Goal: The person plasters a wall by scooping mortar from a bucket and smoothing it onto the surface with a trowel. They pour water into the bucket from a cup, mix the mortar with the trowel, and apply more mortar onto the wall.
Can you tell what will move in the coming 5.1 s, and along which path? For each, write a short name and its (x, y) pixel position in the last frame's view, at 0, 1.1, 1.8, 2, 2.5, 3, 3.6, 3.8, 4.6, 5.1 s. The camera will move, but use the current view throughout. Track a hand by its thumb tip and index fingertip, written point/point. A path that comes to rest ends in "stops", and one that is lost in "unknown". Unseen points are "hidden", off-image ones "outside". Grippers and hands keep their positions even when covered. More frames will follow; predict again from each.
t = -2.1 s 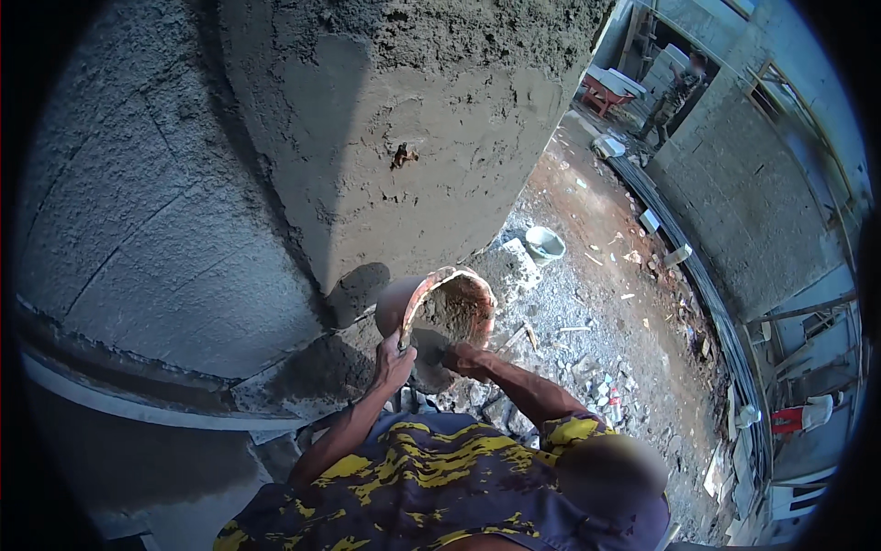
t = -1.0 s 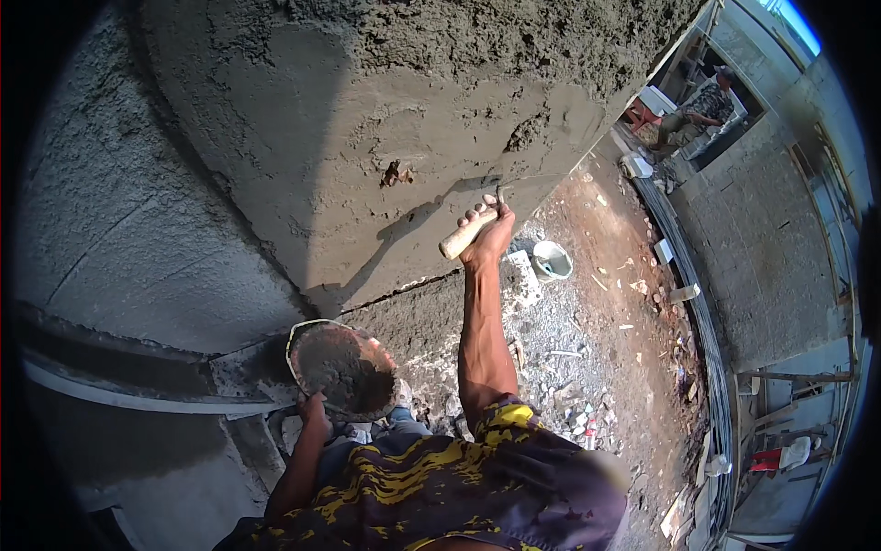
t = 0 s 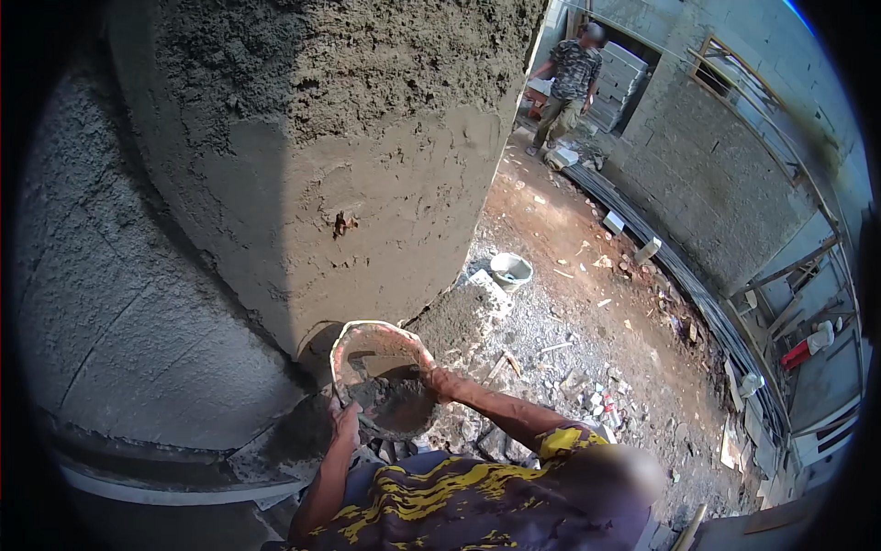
orange mortar bucket: (384, 379) (387, 424) (379, 452) (393, 446) (390, 430) (401, 418) (343, 404) (342, 405) (325, 466) (315, 463)
wooden-handled trowel: (402, 373) (419, 387) (386, 458) (407, 448) (383, 444) (392, 457) (396, 437) (516, 390) (391, 49) (342, 439)
left hand: (358, 406)/(349, 390) (358, 451)/(360, 430) (327, 484)/(321, 457) (343, 472)/(342, 443) (345, 467)/(345, 449) (353, 465)/(360, 445) (313, 426)/(308, 415) (314, 430)/(309, 421) (317, 492)/(310, 486) (302, 494)/(291, 470)
right hand: (428, 386)/(426, 376) (433, 420)/(434, 418) (394, 463)/(381, 471) (438, 472)/(448, 471) (393, 449)/(391, 458) (399, 462)/(399, 460) (397, 456)/(393, 452) (511, 424)/(499, 409) (353, 151)/(365, 144) (355, 452)/(362, 452)

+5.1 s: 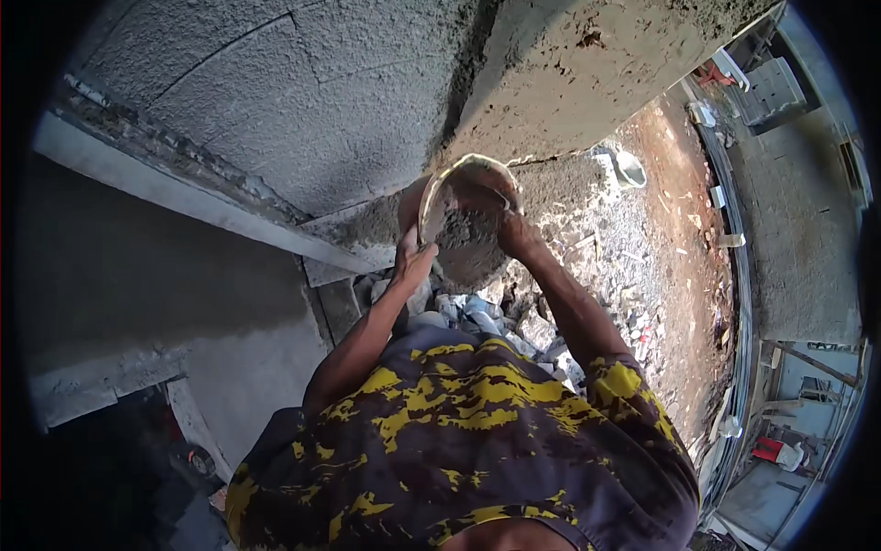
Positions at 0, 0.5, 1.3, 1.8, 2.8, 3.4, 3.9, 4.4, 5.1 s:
orange mortar bucket: (464, 220) (523, 188) (451, 187) (400, 270) (377, 286) (381, 291) (381, 288) (374, 274) (403, 262)
wooden-handled trowel: (493, 211) (523, 200) (762, 163) outside outside hidden (821, 243) (522, 387) (522, 279)
left hand: (433, 249)/(429, 223) (474, 221)/(478, 179) (408, 207)/(402, 201) (378, 294)/(369, 293) (375, 323)/(370, 317) (372, 316)/(370, 314) (359, 304)/(357, 306) (356, 302)/(353, 302) (380, 275)/(370, 277)
right hand: (501, 226)/(503, 231) (524, 221)/(529, 227) (746, 201)/(734, 171) (695, 3)/outside outside unknown

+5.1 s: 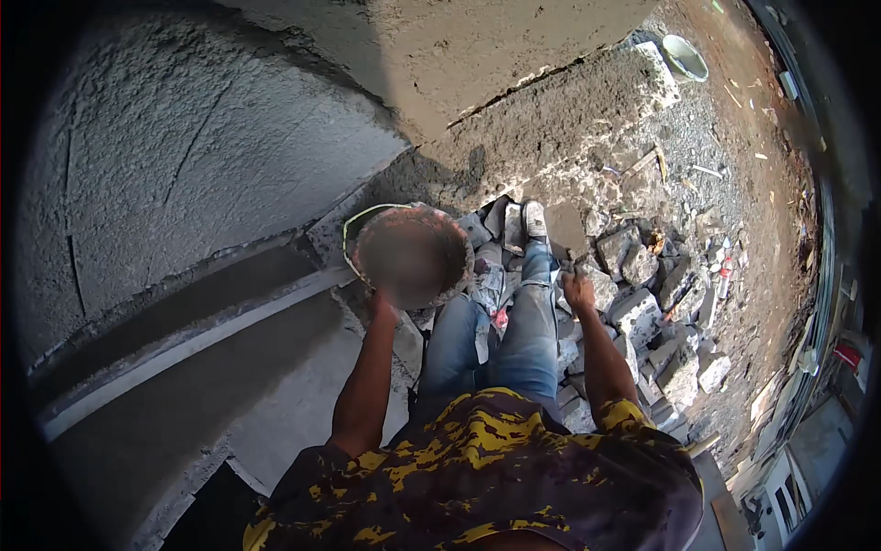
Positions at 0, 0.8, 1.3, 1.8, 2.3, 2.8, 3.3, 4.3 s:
orange mortar bucket: (412, 256) (425, 278) (420, 283) (405, 314) (406, 329) (408, 312) (410, 303) (418, 292)
wooden-handled trowel: (567, 248) (490, 163) (408, 216) (415, 215) (411, 208) (447, 187) (511, 185) (559, 168)
left hand: (386, 284)/(378, 284) (411, 313)/(402, 307) (411, 317)/(398, 312) (405, 354)/(394, 348) (419, 369)/(410, 363) (403, 346)/(397, 340) (398, 333)/(392, 326) (400, 322)/(397, 320)
right hand: (566, 275)/(574, 270) (501, 184)/(506, 178) (419, 231)/(420, 233) (417, 230)/(418, 237) (417, 220)/(419, 225) (450, 199)/(452, 207) (514, 197)/(511, 205) (560, 180)/(555, 186)

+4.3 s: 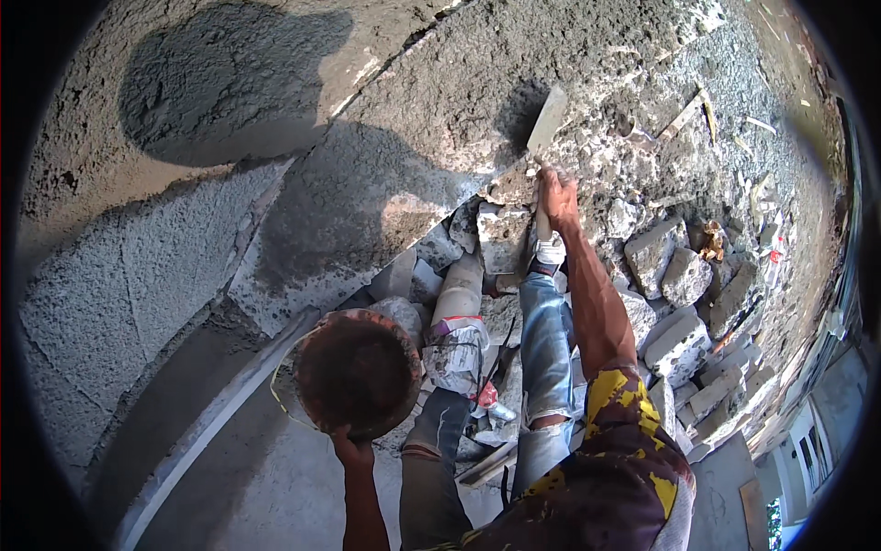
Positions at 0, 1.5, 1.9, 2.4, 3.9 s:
orange mortar bucket: (358, 373) (361, 377) (356, 380) (360, 283) (358, 211)
wooden-handled trowel: (545, 145) (302, 236) (353, 182) (475, 126) (490, 97)
left hand: (341, 428)/(339, 418) (354, 431)/(347, 419) (350, 437)/(338, 424) (341, 347)/(315, 336) (354, 253)/(326, 248)
right hand: (549, 169)/(540, 178) (319, 262)/(326, 253) (365, 208)/(370, 204) (525, 162)/(518, 163) (514, 117)/(518, 110)

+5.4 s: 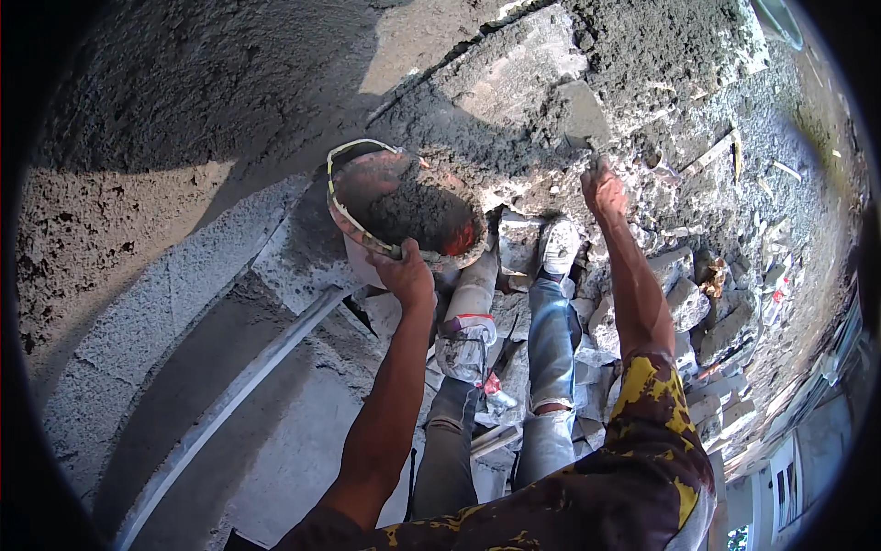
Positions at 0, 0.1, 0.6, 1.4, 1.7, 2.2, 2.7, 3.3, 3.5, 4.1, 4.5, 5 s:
orange mortar bucket: (407, 214) (410, 213) (390, 219) (382, 245) (354, 287) (372, 280) (498, 156) (490, 151) (491, 159) (509, 136) (474, 162) (471, 161)
wooden-handled trowel: (588, 131) (533, 164) (532, 72) (541, 152) (427, 186) (494, 190) (598, 73) (607, 136) (639, 51) (663, 108) (677, 78) (717, 6)
left hand: (405, 241)/(376, 243) (423, 237)/(395, 238) (383, 248)/(366, 246) (366, 296)/(347, 279) (331, 347)/(323, 336) (350, 342)/(330, 315) (442, 234)/(424, 203) (445, 221)/(421, 196) (443, 234)/(419, 210) (475, 206)/(448, 185) (431, 231)/(411, 215) (433, 232)/(416, 213)
right hand: (579, 174)/(588, 167) (549, 199)/(558, 187) (536, 113)/(546, 110) (546, 194)/(555, 188) (451, 209)/(451, 210) (497, 237)/(499, 233) (594, 75)/(597, 77) (612, 153)/(605, 153) (636, 60)/(630, 70) (661, 149)/(650, 150) (685, 95)/(672, 96) (717, 16)/(705, 12)

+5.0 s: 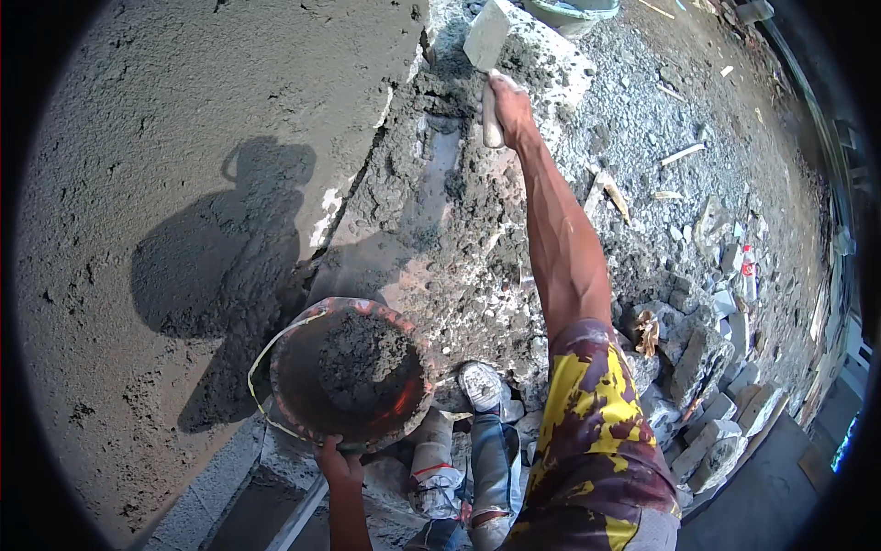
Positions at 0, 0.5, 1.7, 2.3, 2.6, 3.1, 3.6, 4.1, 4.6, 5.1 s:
orange mortar bucket: (351, 373) (354, 372) (352, 361) (356, 367) (352, 365) (356, 363) (350, 395) (339, 407) (448, 397) (528, 342)
wooden-handled trowel: (489, 69) (577, 124) (436, 228) (397, 194) (405, 216) (458, 117) (456, 226) (367, 247) (507, 426) (537, 355)
left hand: (339, 440)/(328, 426) (339, 435)/(331, 423) (348, 423)/(333, 410) (348, 429)/(330, 413) (348, 428)/(332, 413) (355, 425)/(338, 413) (332, 463)/(315, 443) (335, 460)/(322, 444) (406, 446)/(398, 425) (462, 379)/(442, 353)
right hand: (493, 84)/(483, 88) (564, 140)/(574, 143) (479, 276)/(482, 261) (390, 203)/(401, 209) (408, 255)/(418, 246) (465, 151)/(474, 155) (419, 258)/(427, 263) (368, 261)/(376, 264) (526, 473)/(536, 443) (519, 374)/(521, 372)

